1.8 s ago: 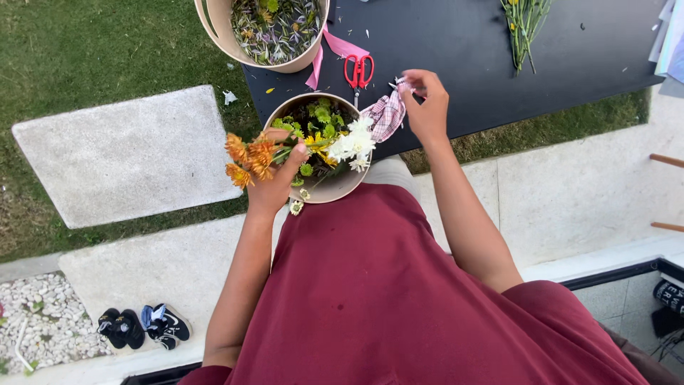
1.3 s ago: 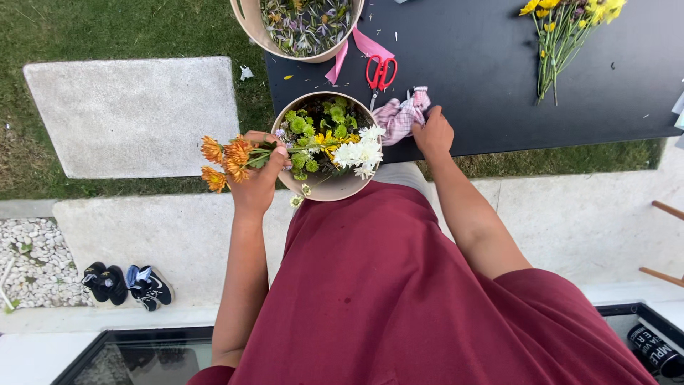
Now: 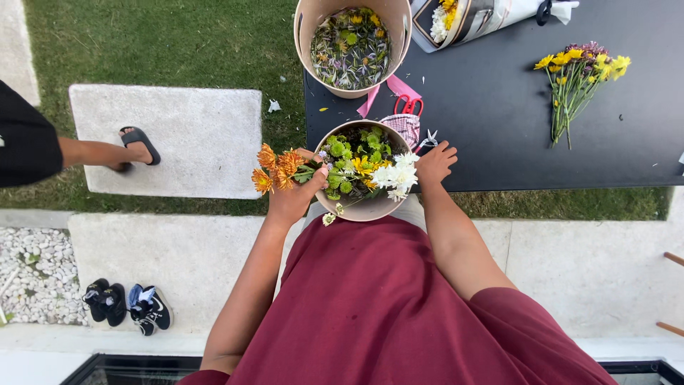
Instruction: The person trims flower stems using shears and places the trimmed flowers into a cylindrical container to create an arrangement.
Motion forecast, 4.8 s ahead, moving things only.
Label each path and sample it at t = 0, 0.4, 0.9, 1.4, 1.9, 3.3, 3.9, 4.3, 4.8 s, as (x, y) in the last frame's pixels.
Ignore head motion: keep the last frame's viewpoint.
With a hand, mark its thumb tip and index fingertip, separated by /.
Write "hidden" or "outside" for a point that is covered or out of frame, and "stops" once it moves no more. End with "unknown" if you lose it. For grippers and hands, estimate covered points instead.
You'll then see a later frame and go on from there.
orange flower bunch: (283, 169) (274, 164) (257, 156) (244, 172) (237, 176) (240, 179) (236, 166) (278, 178) (351, 195)
red-handled pruning shears: (427, 142) (460, 148) (498, 153) (360, 184) (355, 194) (354, 193) (412, 176) (455, 121) (450, 125)
pink checkered cloth: (401, 128) (401, 128) (401, 128) (401, 128) (401, 128) (401, 128) (401, 128) (401, 128) (420, 179)
left hand: (323, 170)/(321, 166) (316, 165)/(311, 163) (300, 154)/(298, 152) (288, 163)/(287, 161) (282, 167)/(281, 167) (282, 170)/(281, 172) (275, 161)/(273, 161) (323, 178)/(319, 179) (389, 187)/(384, 185)
right hand: (423, 152)/(443, 147) (448, 150)/(451, 151) (484, 159)/(501, 142) (369, 190)/(358, 190) (363, 196)/(355, 205) (357, 194)/(352, 210) (418, 181)/(400, 179) (442, 138)/(464, 125) (426, 181)/(421, 171)

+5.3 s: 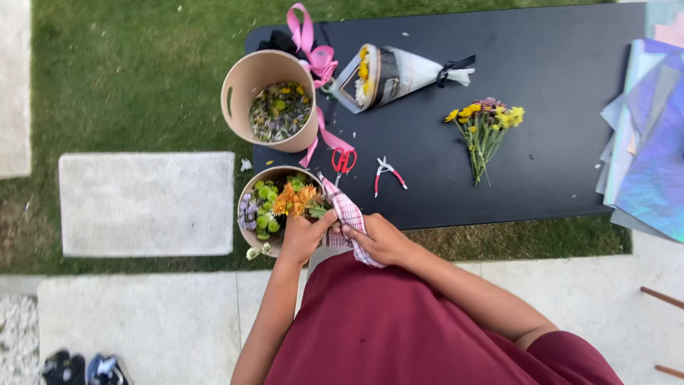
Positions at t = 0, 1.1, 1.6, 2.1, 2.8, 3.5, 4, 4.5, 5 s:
orange flower bunch: (299, 200) (397, 192) (500, 144) (494, 124) (487, 125) stops
pink checkered cloth: (351, 222) (361, 184) stops
white flower bunch: (315, 215) (315, 215) (315, 215) (315, 215) (315, 215) (315, 215) (304, 211) (289, 205) (253, 227)
left hand: (333, 211)/(325, 203) (411, 212)/(407, 213) (496, 168)/(471, 159) (471, 160)/(455, 154) (466, 174)/(457, 168) (377, 214)/(375, 206) (278, 242)/(271, 221) (303, 221)/(293, 223) (285, 232)/(279, 220)
right hand: (343, 229)/(354, 239) (417, 222)/(412, 218) (492, 176)/(492, 174) (488, 151)/(498, 152) (495, 163)/(500, 154) (402, 197)/(405, 174) (318, 219)/(316, 210) (289, 222)/(285, 201) (384, 176)/(404, 161)

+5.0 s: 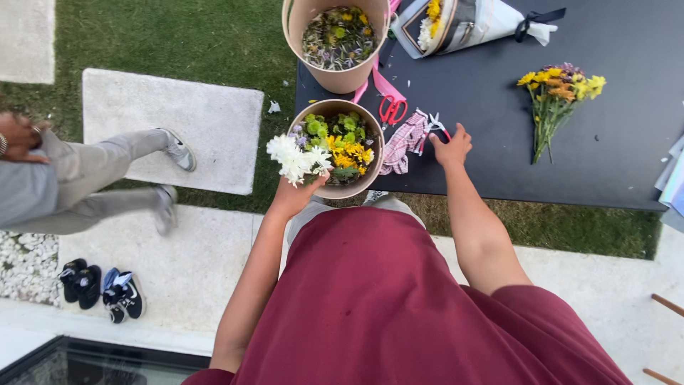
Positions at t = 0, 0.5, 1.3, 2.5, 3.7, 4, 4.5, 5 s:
red-handled pruning shears: (435, 127) (437, 125) (404, 163) (341, 176) (353, 163) (355, 171) (344, 174) (342, 173)
white flower bunch: (296, 159) (334, 154) (252, 117) (237, 162) (236, 152) (213, 144) (220, 151) (229, 153)
left hand: (329, 171)/(322, 157) (342, 176)/(322, 157) (294, 131)/(306, 117) (288, 159)/(295, 159) (282, 148)/(288, 151) (271, 144)/(276, 145) (272, 148)/(276, 148) (280, 150)/(284, 150)
right hand: (430, 133)/(455, 120) (419, 137)/(447, 135) (407, 162)/(402, 145) (335, 186)/(357, 168) (347, 169)/(358, 162) (351, 167)/(359, 182) (343, 165)/(337, 188) (342, 164)/(336, 188)

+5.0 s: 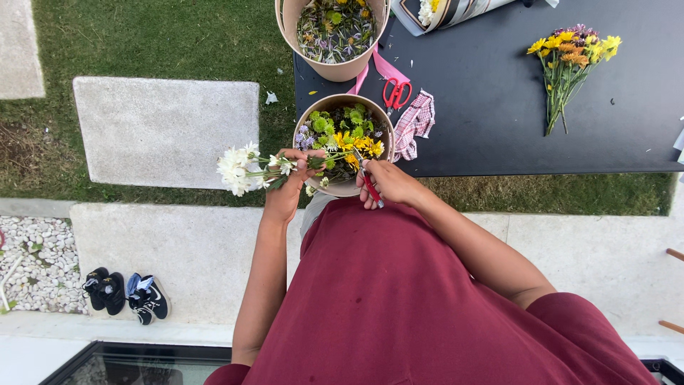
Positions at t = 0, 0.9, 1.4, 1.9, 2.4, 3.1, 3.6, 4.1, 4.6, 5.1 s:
red-handled pruning shears: (364, 173) (397, 168) (446, 117) (419, 96) stops
white flower bunch: (253, 169) (265, 176) (288, 172) (318, 135) (432, 114) (588, 55) stops
left hand: (303, 159)/(305, 158) (314, 165)/(314, 166) (338, 168)/(337, 165) (361, 154)/(348, 150) (454, 169)/(447, 146) (540, 124)/(517, 118) (562, 101)/(548, 84) (526, 126)/(514, 121) (403, 147)/(398, 139) (328, 167)/(323, 169)
right hand: (364, 164)/(359, 188) (393, 154)/(385, 173) (442, 122)/(464, 122) (412, 125)/(416, 115) (444, 173)/(443, 168) (567, 107)/(569, 109) (561, 112)/(564, 109) (596, 111)/(617, 91) (505, 96)/(525, 63) (357, 154)/(342, 126)

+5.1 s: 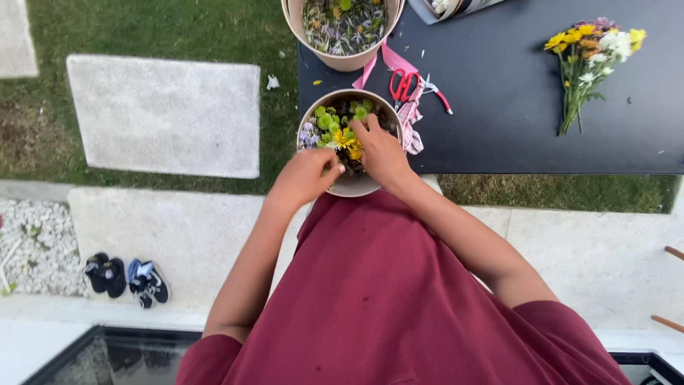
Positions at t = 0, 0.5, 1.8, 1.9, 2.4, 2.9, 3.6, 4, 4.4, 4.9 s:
yellow flower bunch: (347, 142) (360, 128) (342, 128) (353, 126) (370, 106) (359, 106) (371, 106) (356, 91) (351, 102) (346, 119)
green button flower sprig: hidden hidden hidden hidden hidden (324, 124) (337, 151) (349, 147) (353, 150) (348, 153)
pale purple flower sprig: (308, 136) (308, 136) (308, 136) (308, 136) (308, 136) (308, 136) (330, 163) (371, 161) (391, 154) (372, 157)
left hand: (341, 170)/(335, 171) (356, 154)/(346, 153) (337, 155)/(330, 119) (334, 159)/(329, 121) (339, 147)/(334, 147) (336, 158)/(327, 164) (339, 165)/(332, 135) (339, 159)/(331, 121) (345, 161)/(340, 126) (340, 164)/(336, 139)
right hand: (370, 154)/(355, 125) (363, 148)/(359, 131) (357, 148)/(348, 134) (359, 144)/(353, 140) (375, 138)/(370, 126) (350, 168)/(359, 154) (350, 165)/(364, 174) (361, 164)/(360, 139) (350, 162)/(355, 139) (364, 163)/(368, 154)

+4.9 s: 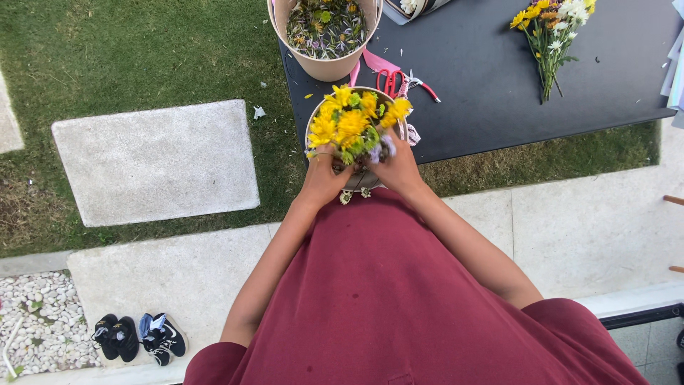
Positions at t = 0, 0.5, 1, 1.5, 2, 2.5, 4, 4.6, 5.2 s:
red-handled pruning shears: (416, 82) (416, 82) (416, 82) (416, 82) (416, 82) (416, 82) (416, 96) (440, 91) (355, 160)
yellow flower bunch: (347, 121) (338, 128) (330, 109) (322, 127) (285, 142) (292, 128) (264, 134) (238, 151) (236, 162)
green button flower sprig: (363, 143) (357, 158) (405, 113) (357, 111) stops
pale purple flower sprig: (382, 149) (369, 178) (348, 142) (356, 149) (363, 156) (347, 163) (347, 163) (347, 163) hidden
left hand: (351, 163)/(342, 141) (351, 170)/(344, 157) (339, 161)/(333, 138) (332, 162)/(331, 154) (322, 158)/(300, 142) (326, 154)/(324, 145) (345, 141)/(326, 149) (337, 134)/(334, 137) (328, 148)/(325, 139)
right hand: (375, 156)/(377, 146) (370, 171)/(356, 150) (378, 135)/(378, 129) (353, 167)/(359, 104) (363, 160)/(360, 153) (365, 196)/(351, 185) (405, 98)/(414, 102) (438, 97)/(424, 88) (362, 160)/(353, 168)

